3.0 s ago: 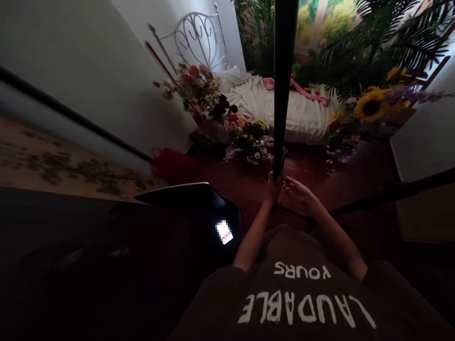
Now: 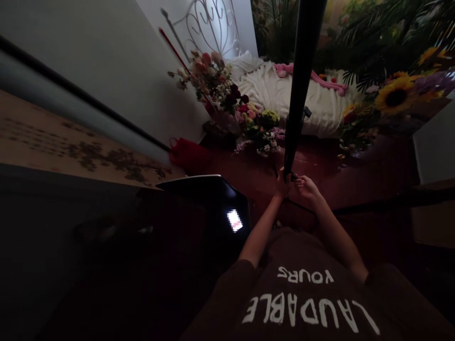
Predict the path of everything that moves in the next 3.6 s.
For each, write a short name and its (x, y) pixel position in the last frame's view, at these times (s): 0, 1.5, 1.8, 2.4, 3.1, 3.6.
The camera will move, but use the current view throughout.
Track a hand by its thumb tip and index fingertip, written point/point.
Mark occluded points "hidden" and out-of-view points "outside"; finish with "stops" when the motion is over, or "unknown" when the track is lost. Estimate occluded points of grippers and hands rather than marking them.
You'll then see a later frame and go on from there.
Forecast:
black light stand: (294, 128) (288, 138) stops
black light stand: (405, 199) (405, 199) (405, 199) (423, 192) (430, 188) (441, 185)
left hand: (289, 173)/(287, 169) (290, 190)/(286, 188) (309, 194)/(308, 192) (395, 207)/(394, 199) stops
right hand: (297, 176)/(297, 177) (312, 195)/(311, 198) (343, 205)/(339, 206) (404, 216)/(390, 213) (400, 211)/(408, 203) (416, 178)/(405, 186)

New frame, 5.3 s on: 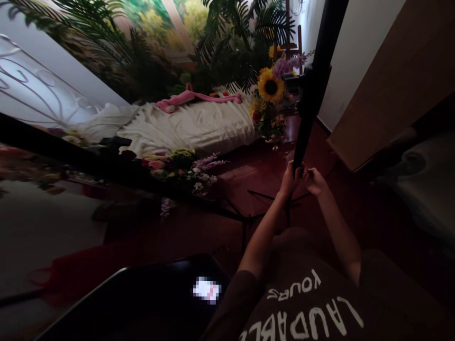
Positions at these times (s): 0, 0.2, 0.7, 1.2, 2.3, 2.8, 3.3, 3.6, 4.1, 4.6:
black light stand: (146, 181) (146, 181) (146, 181) (138, 176) (139, 178) (116, 179) (130, 184) (132, 184) stops
black light stand: (305, 131) (304, 132) (295, 159) stops
left hand: (299, 168)/(297, 162) (299, 167)/(298, 161) (249, 209)/(254, 209) (201, 203)/(202, 199) (201, 200)/(197, 196) (201, 199)/(198, 195) (199, 202)/(200, 196) (198, 204)/(202, 198) stops
right hand: (306, 170)/(303, 164) (307, 171)/(304, 164) (294, 194)/(294, 189) (228, 202)/(230, 205) (193, 198)/(194, 185) (141, 201)/(133, 172) (181, 211)/(171, 189) (208, 208)/(205, 197) (216, 198)/(214, 197) (211, 208)/(213, 200)

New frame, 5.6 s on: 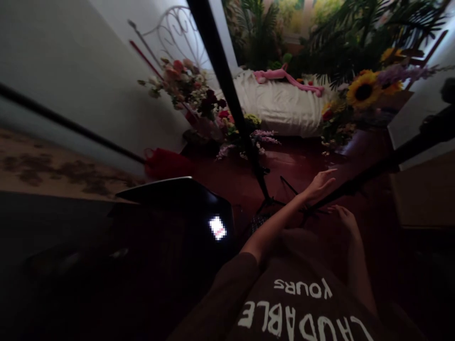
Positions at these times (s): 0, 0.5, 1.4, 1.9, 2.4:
black light stand: (384, 165) (391, 155) (390, 157) (389, 159) (394, 156)
left hand: (333, 180)/(334, 171) (361, 186)/(362, 179) stops
right hand: (334, 204)/(333, 207) (366, 195)/(362, 198) (367, 191)/(372, 200) (394, 171)/(423, 161) unknown

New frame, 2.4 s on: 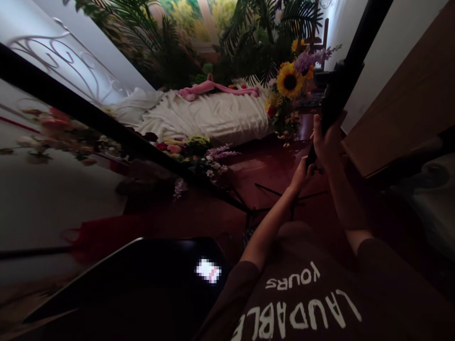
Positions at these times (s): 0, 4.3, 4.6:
black light stand: (167, 162) (164, 157) (162, 150)
black light stand: (324, 131) (309, 156) (309, 156)

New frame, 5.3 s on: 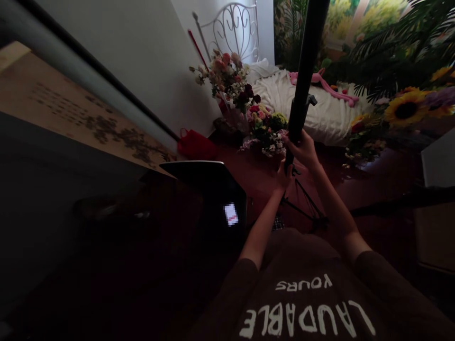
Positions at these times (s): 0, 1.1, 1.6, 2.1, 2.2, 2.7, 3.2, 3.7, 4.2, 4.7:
black light stand: (409, 200) (409, 200) (409, 200) (409, 200) (409, 200) (442, 192) (445, 191) (446, 190) (445, 190) outside
right hand: (282, 139)/(286, 137) (296, 175)/(297, 170) (296, 173)/(294, 177) (324, 209)/(323, 210) (334, 211)/(332, 214) (392, 219)/(381, 216) (407, 218)/(395, 223) (401, 221)/(395, 218) (391, 196)/(394, 198) outside/(442, 171)

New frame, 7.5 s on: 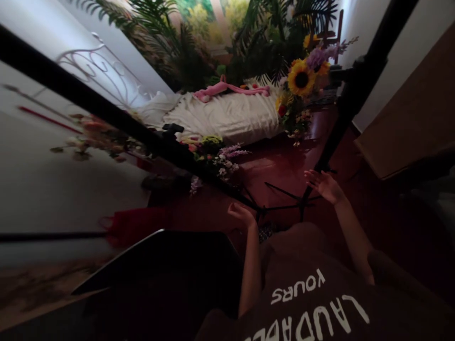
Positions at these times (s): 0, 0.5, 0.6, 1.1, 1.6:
black light stand: (181, 158) (190, 160) (188, 158) (187, 156) (190, 155)
left hand: (234, 204)/(234, 203) (222, 184)/(224, 180) (223, 184)/(224, 181) unknown
right hand: (321, 171)/(311, 171) (285, 173)/(278, 176) (275, 173)/(269, 178) (237, 181)/(237, 194) (240, 183)/(239, 189)

